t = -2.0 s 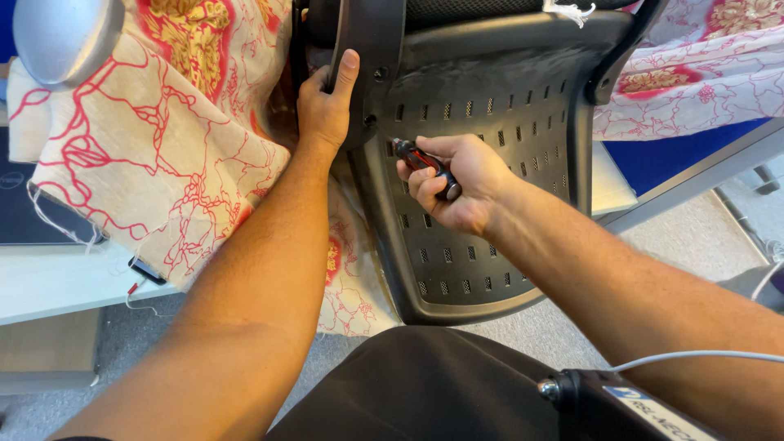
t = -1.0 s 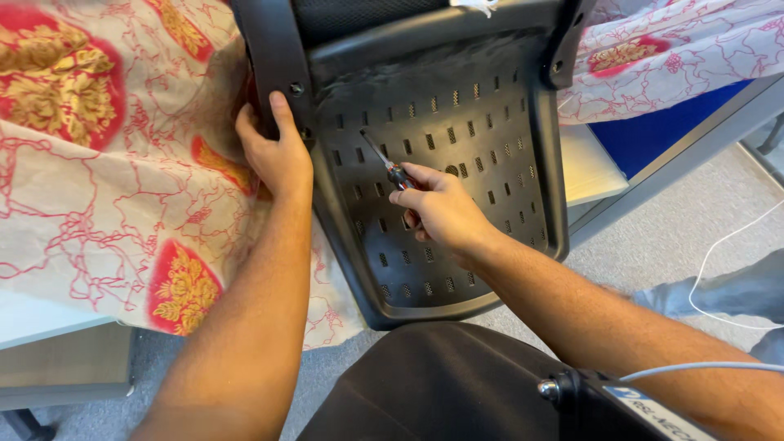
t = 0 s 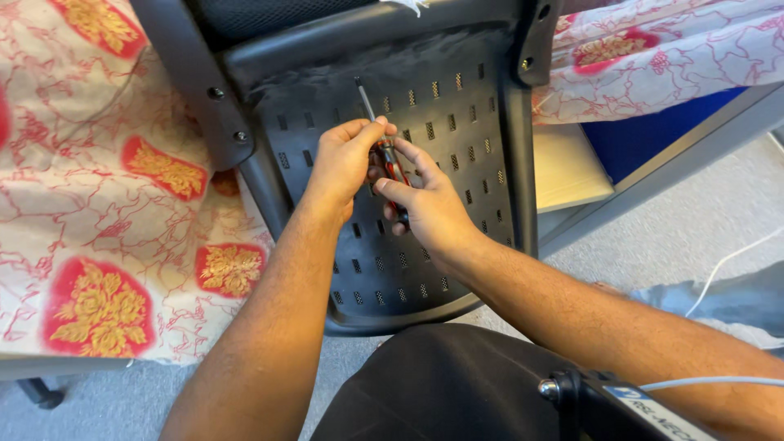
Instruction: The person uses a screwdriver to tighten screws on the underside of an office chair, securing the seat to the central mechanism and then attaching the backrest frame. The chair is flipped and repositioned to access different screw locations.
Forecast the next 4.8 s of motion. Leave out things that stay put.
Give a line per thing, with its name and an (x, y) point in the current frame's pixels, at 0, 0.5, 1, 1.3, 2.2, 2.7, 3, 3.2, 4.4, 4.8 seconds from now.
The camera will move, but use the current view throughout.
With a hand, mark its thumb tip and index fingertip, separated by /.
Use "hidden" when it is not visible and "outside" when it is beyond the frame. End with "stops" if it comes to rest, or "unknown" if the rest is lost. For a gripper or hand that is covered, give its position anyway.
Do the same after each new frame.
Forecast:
black and red screwdriver: (388, 159) (437, 154) (490, 132) (488, 130) (276, 196) (274, 192) (274, 195) (272, 185) (267, 173) (263, 174)
left hand: (380, 120)/(392, 134) (433, 111)/(443, 129) (483, 85)/(491, 106) (478, 86)/(485, 109) (266, 145)/(286, 164) (270, 143)/(289, 161) (273, 145)/(291, 162) (274, 139)/(294, 152) (261, 138)/(279, 149) (263, 137)/(283, 144)
right hand: (380, 184)/(392, 140) (432, 167)/(421, 167) (507, 135)/(484, 131) (501, 141)/(479, 142) (274, 204)/(263, 223) (271, 201)/(260, 221) (268, 202)/(256, 221) (258, 178)/(231, 204) (256, 161)/(238, 190) (237, 172)/(237, 195)

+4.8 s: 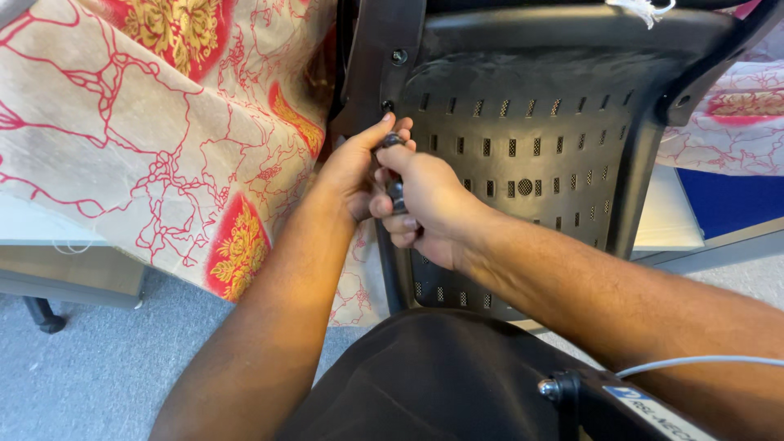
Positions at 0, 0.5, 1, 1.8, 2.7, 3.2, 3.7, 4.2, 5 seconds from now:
black and red screwdriver: (392, 157) (396, 150) (399, 135) (395, 155) (383, 140) (381, 142) (378, 144) (379, 145) (389, 150)
left hand: (387, 115)/(403, 127) (385, 105)/(405, 114) (379, 104)/(395, 128) (382, 115)/(403, 120) (373, 110)/(391, 110) (370, 108)/(386, 109) stops
right hand: (385, 151)/(383, 178) (387, 122)/(376, 149) (395, 116)/(368, 137) (370, 160)/(377, 189) (359, 150)/(358, 179) (368, 142)/(352, 164) (360, 138)/(346, 160) (362, 133)/(344, 151) (364, 156)/(374, 153)

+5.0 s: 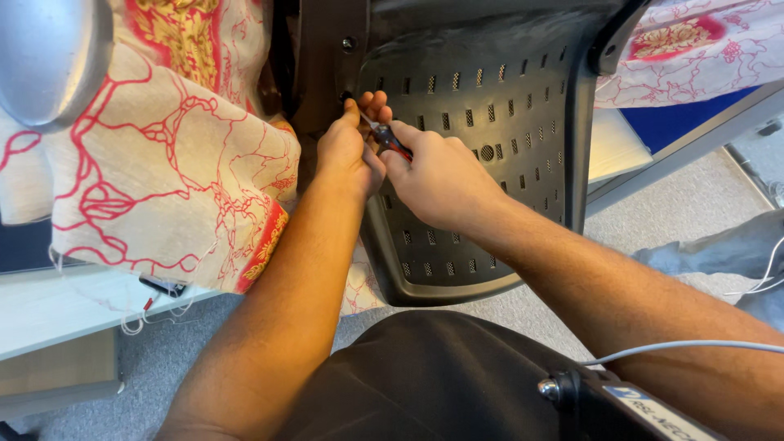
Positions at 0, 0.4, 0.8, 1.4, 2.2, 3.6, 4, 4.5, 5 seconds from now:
black and red screwdriver: (388, 138) (382, 133) (377, 139) (379, 129) (379, 126) (377, 136) (366, 124) (377, 124) (374, 130)
left hand: (348, 102)/(367, 99) (346, 98)/(364, 95) (339, 97)/(357, 95) (354, 93)/(374, 96) (351, 88)/(370, 85) (348, 94)/(365, 91) (345, 89)/(365, 89) (353, 86)/(373, 83) (338, 90)/(359, 90)
right hand: (382, 144)/(385, 141) (386, 133)/(372, 145) (381, 117)/(359, 138) (359, 114)/(357, 140) (377, 103)/(365, 106) (363, 143)/(363, 164) (349, 115)/(349, 123) (371, 108)/(365, 119) (374, 121)/(349, 148)

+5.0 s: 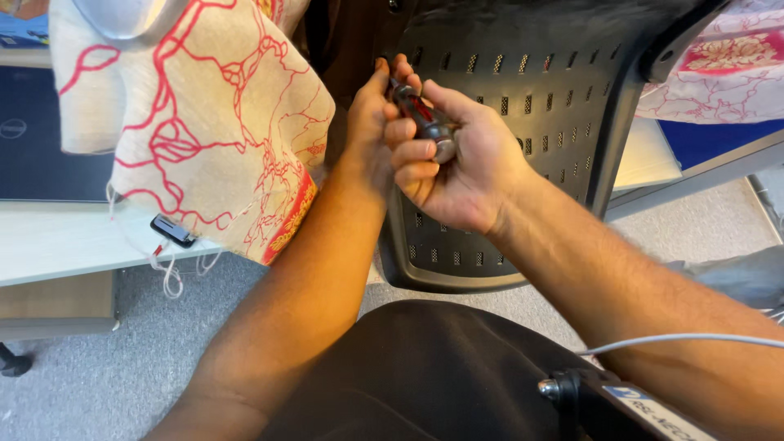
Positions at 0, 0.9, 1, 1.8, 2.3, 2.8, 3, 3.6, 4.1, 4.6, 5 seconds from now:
black and red screwdriver: (414, 108) (401, 117) (401, 121) (413, 104) (376, 133) (398, 122) (399, 125) (403, 115) (406, 122) (415, 134) (405, 132)
left hand: (377, 62)/(399, 65) (375, 66)/(398, 79) (375, 77)/(399, 105) (428, 123)/(398, 126) (359, 127)/(377, 139) (427, 161)/(385, 149) (413, 174)/(378, 151) (421, 110)/(418, 124) (437, 135)/(431, 152) (420, 108)/(436, 136) (430, 133)/(429, 158)
right hand: (423, 96)/(393, 122) (391, 116)/(396, 153) (395, 97)/(393, 154) (467, 61)/(398, 117) (452, 91)/(396, 127) (402, 108)/(382, 132) (401, 111)/(382, 134) (414, 93)/(405, 127) (403, 97)/(386, 124) (414, 80)/(419, 124) (405, 95)/(393, 133)

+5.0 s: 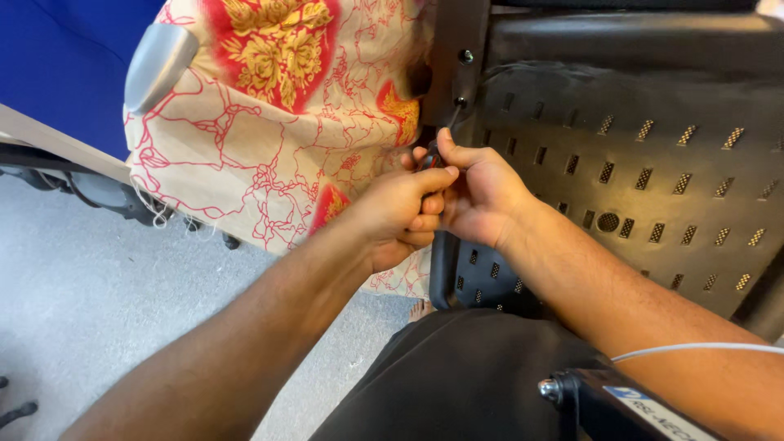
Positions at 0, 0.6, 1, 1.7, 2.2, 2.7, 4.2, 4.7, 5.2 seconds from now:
black and red screwdriver: (432, 156) (459, 172) (450, 159) (439, 157) (437, 163) (444, 164) (441, 163) (450, 164) (437, 163)
left hand: (454, 163)/(442, 185) (468, 163)/(481, 190) (445, 151)/(451, 180) (440, 159)/(451, 179) (440, 165)/(449, 193) (439, 164)/(450, 176) (446, 157)/(456, 172) (446, 160)/(451, 177) (449, 178)/(451, 198)
right hand: (448, 124)/(424, 154) (470, 139)/(444, 162) (464, 132)/(442, 162) (456, 126)/(433, 155) (456, 132)/(431, 151) (463, 135)/(437, 144) (455, 133)/(430, 147) (456, 131)/(437, 149) (450, 133)/(435, 138)

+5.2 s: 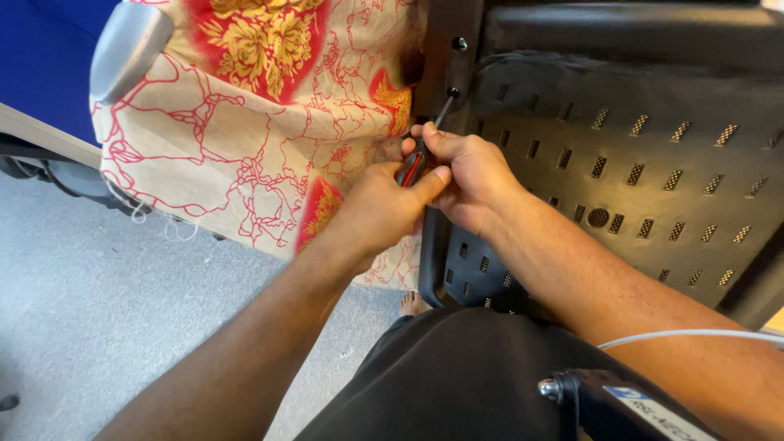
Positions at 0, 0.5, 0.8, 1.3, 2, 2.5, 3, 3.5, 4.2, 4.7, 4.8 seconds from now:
black and red screwdriver: (416, 159) (420, 153) (420, 154) (436, 160) (424, 153) (422, 163) (419, 162) (432, 156) (416, 149) (412, 161) (417, 150)
left hand: (428, 175)/(432, 195) (421, 160)/(441, 170) (442, 172)/(437, 184) (435, 171)/(447, 168) (423, 160)/(433, 175) (448, 170)/(441, 196) (425, 154)/(432, 183) (430, 149)/(435, 167) (407, 140)/(416, 160) (426, 167)/(420, 197) (411, 152)/(417, 174)
right hand: (429, 128)/(414, 134) (437, 123)/(416, 129) (438, 118)/(417, 125) (456, 132)/(421, 141) (442, 132)/(412, 140) (435, 136)/(415, 144) (434, 126)/(415, 139) (447, 128)/(424, 136) (435, 127)/(413, 136) (429, 123)/(408, 138) (436, 118)/(411, 132)

